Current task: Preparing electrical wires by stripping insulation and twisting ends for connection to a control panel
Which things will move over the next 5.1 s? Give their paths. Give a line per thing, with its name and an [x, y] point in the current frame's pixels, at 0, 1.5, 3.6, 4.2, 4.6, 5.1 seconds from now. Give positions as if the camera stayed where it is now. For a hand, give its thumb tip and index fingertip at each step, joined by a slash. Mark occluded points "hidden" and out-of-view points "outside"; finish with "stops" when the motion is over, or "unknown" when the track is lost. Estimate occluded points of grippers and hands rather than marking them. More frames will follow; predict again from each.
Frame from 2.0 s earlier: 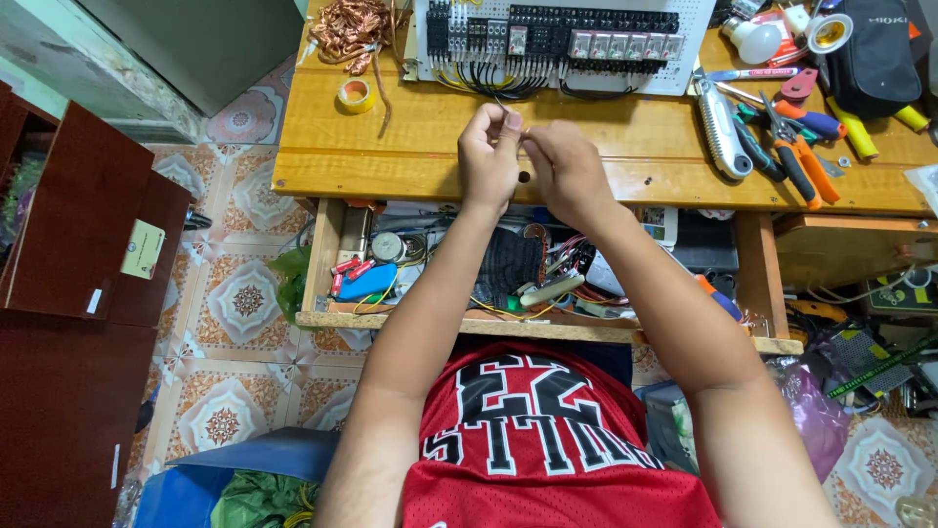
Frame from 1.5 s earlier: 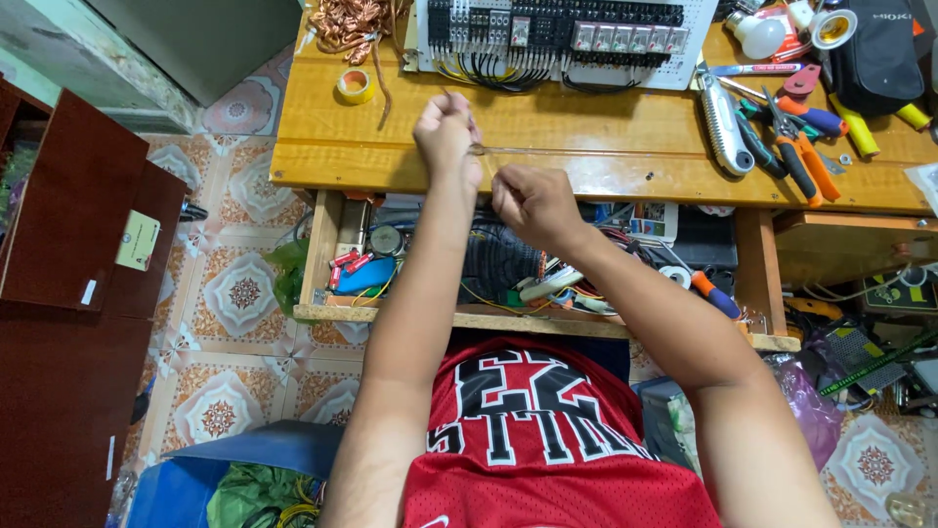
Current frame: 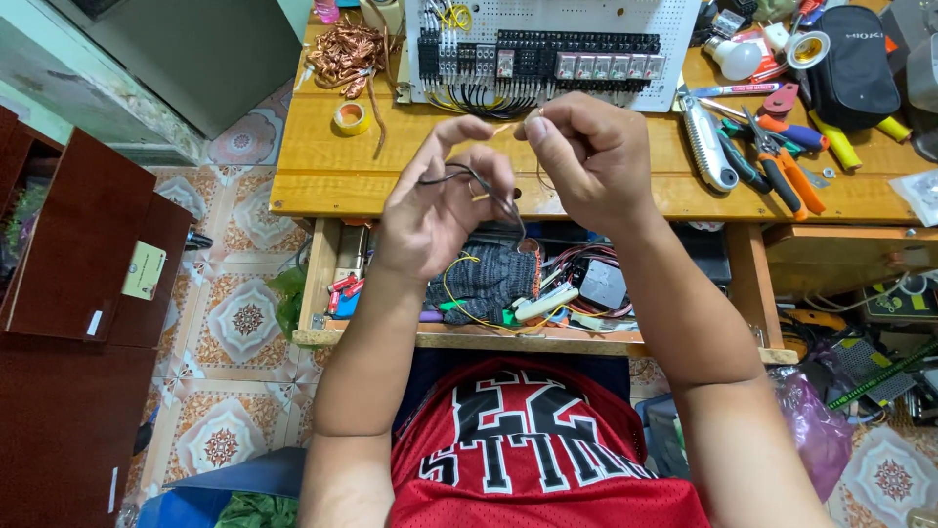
thin stranded copper wire: [513, 123] [515, 153] [494, 136] [582, 97] [595, 117] [631, 125]
black wire insulation: [476, 176] [481, 183] [408, 124] [494, 137] [474, 141] [440, 143]
left hand: [437, 171]/[481, 138] [375, 273]/[381, 246] [338, 25]/[336, 35] [513, 147]/[491, 92] [452, 126]/[452, 112] [417, 144]/[409, 131]
right hand: [533, 122]/[529, 136] [539, 140]/[548, 153] [524, 160]/[538, 180] [635, 77]/[624, 88] [702, 55]/[687, 46] [898, 117]/[857, 63]

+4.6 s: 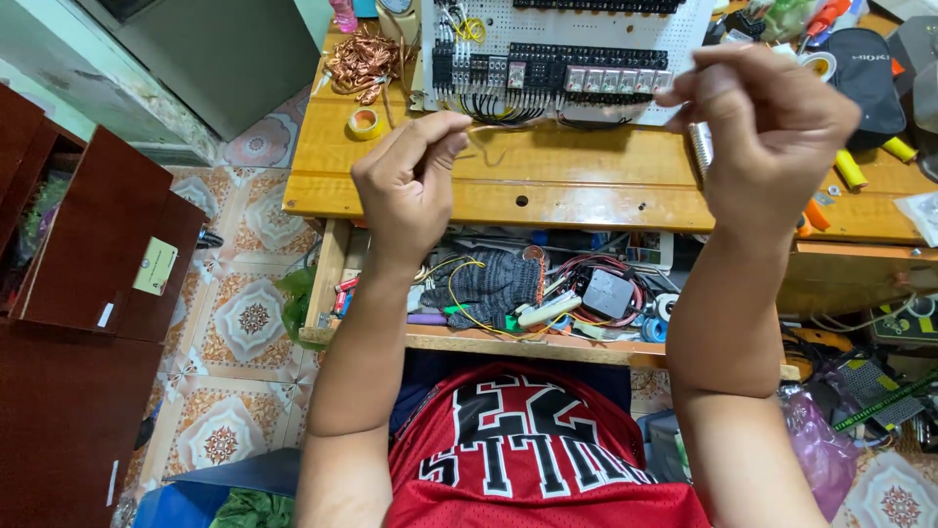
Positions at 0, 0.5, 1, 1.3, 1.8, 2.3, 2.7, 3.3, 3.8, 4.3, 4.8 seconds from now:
thin stranded copper wire: [601, 126] [636, 135] [522, 142] [489, 193] [522, 142] [484, 160] [490, 175] [515, 185] [545, 163] [546, 150] [497, 183]
black wire insulation: [484, 147] [452, 147] [468, 150] [485, 150] [525, 185] [478, 195] [478, 127] [472, 172] [428, 156] [484, 175] [474, 180]
left hand: [464, 132]/[464, 118] [430, 147]/[423, 135] [444, 126]/[448, 126] [475, 128]/[474, 128] [504, 152]/[518, 147] [486, 144]/[477, 132] [484, 126]/[468, 117] [448, 100]/[456, 89] [333, 82]/[328, 70] [510, 176]/[503, 178] [494, 173]/[486, 178]
right hand: [705, 70]/[691, 61] [894, 134]/[855, 81] [583, 145]/[579, 134] [502, 225]/[514, 235] [526, 138]/[520, 158] [497, 179]/[491, 200] [471, 235]/[476, 242] [560, 152]/[547, 177] [646, 122]/[621, 147] [591, 113]/[574, 108] [497, 182]/[522, 205]

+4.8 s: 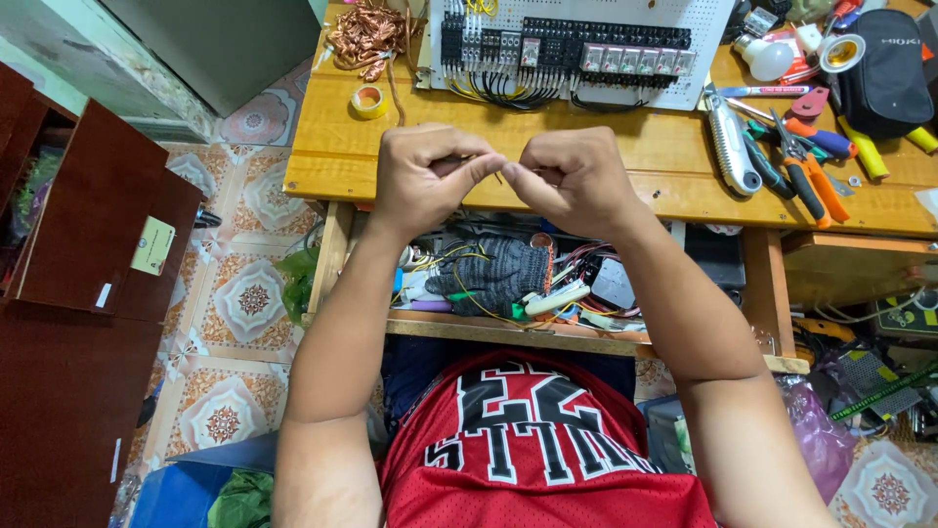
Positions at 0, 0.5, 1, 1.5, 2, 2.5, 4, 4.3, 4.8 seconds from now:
thin stranded copper wire: [507, 164] [521, 163] [542, 141] [565, 169] [581, 168] [586, 190] [651, 219] [716, 221] [661, 155]
black wire insulation: [484, 161] [456, 161] [413, 143] [378, 168] [337, 185] [277, 196] [273, 237] [188, 205] [353, 154]
left hand: [505, 154]/[496, 159] [429, 159]/[418, 164] [363, 142]/[351, 153] [287, 164]/[278, 173] [194, 177]/[189, 190] [106, 189]/[90, 199] [55, 241]/[47, 242] [101, 196]/[99, 201] [361, 145]/[358, 145]
right hand: [506, 164]/[532, 189] [540, 158]/[576, 189] [567, 138]/[622, 173] [602, 150]/[649, 189] [631, 162]/[678, 197] [648, 183]/[693, 215] [778, 207]/[822, 238] [748, 212]/[748, 235] [752, 108]/[714, 137]

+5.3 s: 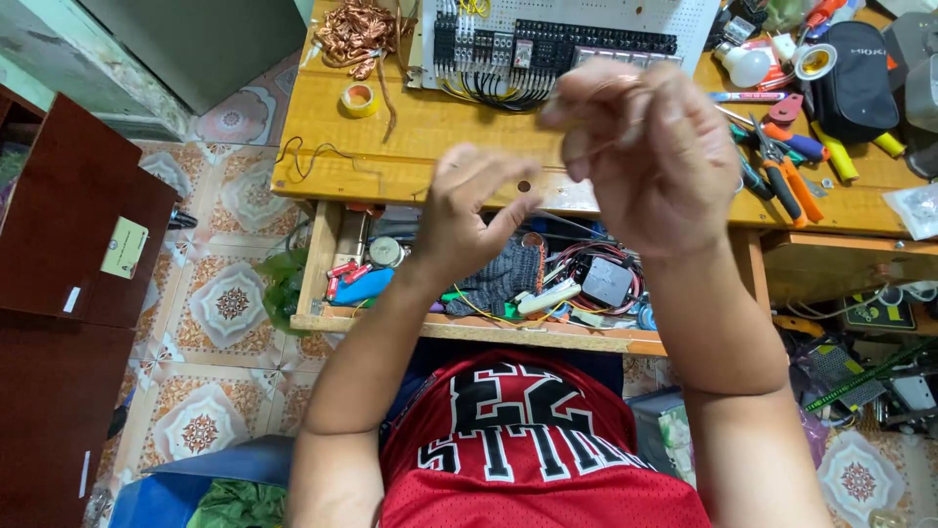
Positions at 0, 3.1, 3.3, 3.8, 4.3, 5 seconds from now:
thin stranded copper wire: [616, 85] hidden [745, 91] [623, 114] [601, 160] [620, 120]
black wire insulation: [322, 151] hidden [183, 42] hidden hidden hidden

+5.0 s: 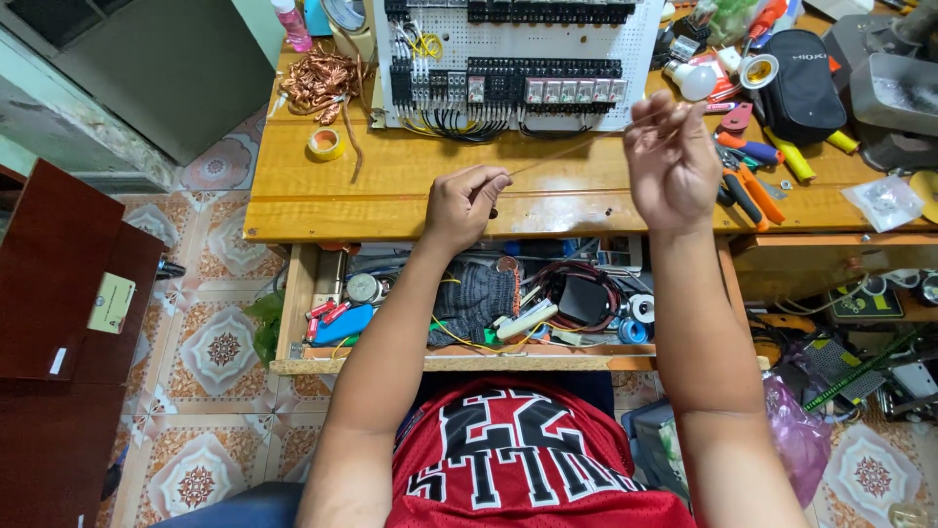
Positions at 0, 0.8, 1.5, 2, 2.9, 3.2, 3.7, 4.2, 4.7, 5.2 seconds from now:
thin stranded copper wire: [572, 150] [590, 150] [588, 130] [605, 164] [501, 184] [504, 189] [502, 195] [523, 188] [508, 190] [520, 195]
left hand: [504, 176]/[511, 177] [503, 185]/[503, 181] [470, 160]/[469, 159] [473, 177]/[476, 177] [519, 189]/[520, 169] [521, 205]/[523, 185] [515, 208]/[521, 191] [517, 194]/[525, 176] [501, 182]/[502, 182] [512, 191]/[515, 190]
right hand: [701, 107]/[676, 119] [727, 93]/[734, 79] [733, 97]/[740, 80] [773, 52]/[773, 57] [516, 207]/[510, 201] [527, 205]/[515, 213] [528, 208]/[519, 215] [529, 195]/[533, 179] [519, 198]/[516, 189] [530, 190]/[530, 195]

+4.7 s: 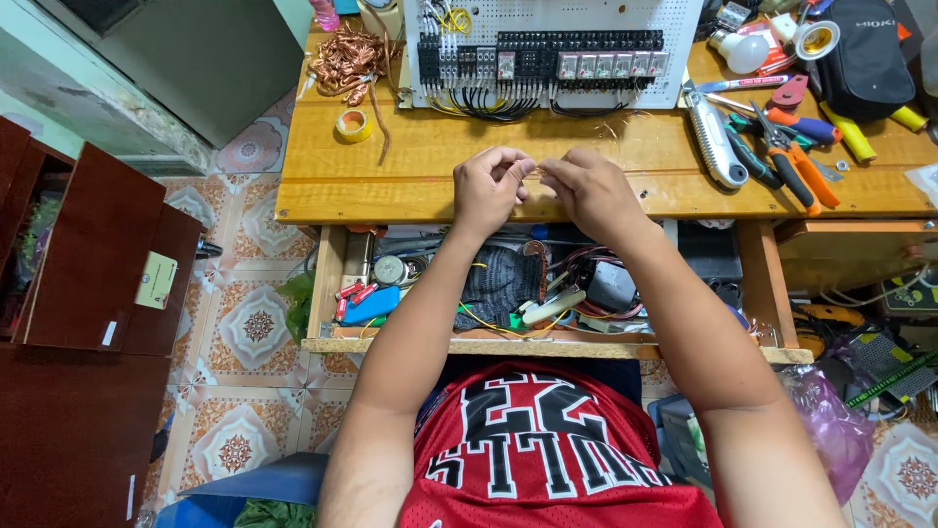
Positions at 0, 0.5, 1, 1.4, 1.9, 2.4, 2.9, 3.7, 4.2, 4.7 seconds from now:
thin stranded copper wire: [535, 170] [547, 176] [548, 169] [547, 162] [553, 157] [548, 163] [542, 166] [541, 184] [560, 181] [555, 158]
left hand: [527, 161]/[529, 162] [538, 170]/[542, 170] [536, 169]/[541, 163] [537, 157]/[537, 159] [536, 150]/[538, 152] [536, 161]/[528, 168] [535, 163]/[529, 170] [533, 178]/[539, 183] [548, 206]/[558, 191] [538, 183]/[540, 176]
right hand: [546, 179]/[542, 169] [557, 170]/[558, 176] [561, 164]/[564, 193] [562, 157]/[570, 184] [568, 153]/[569, 176] [551, 174]/[546, 138] [558, 165]/[560, 181] [548, 176]/[560, 185] [556, 178]/[558, 177] [580, 147]/[580, 149]

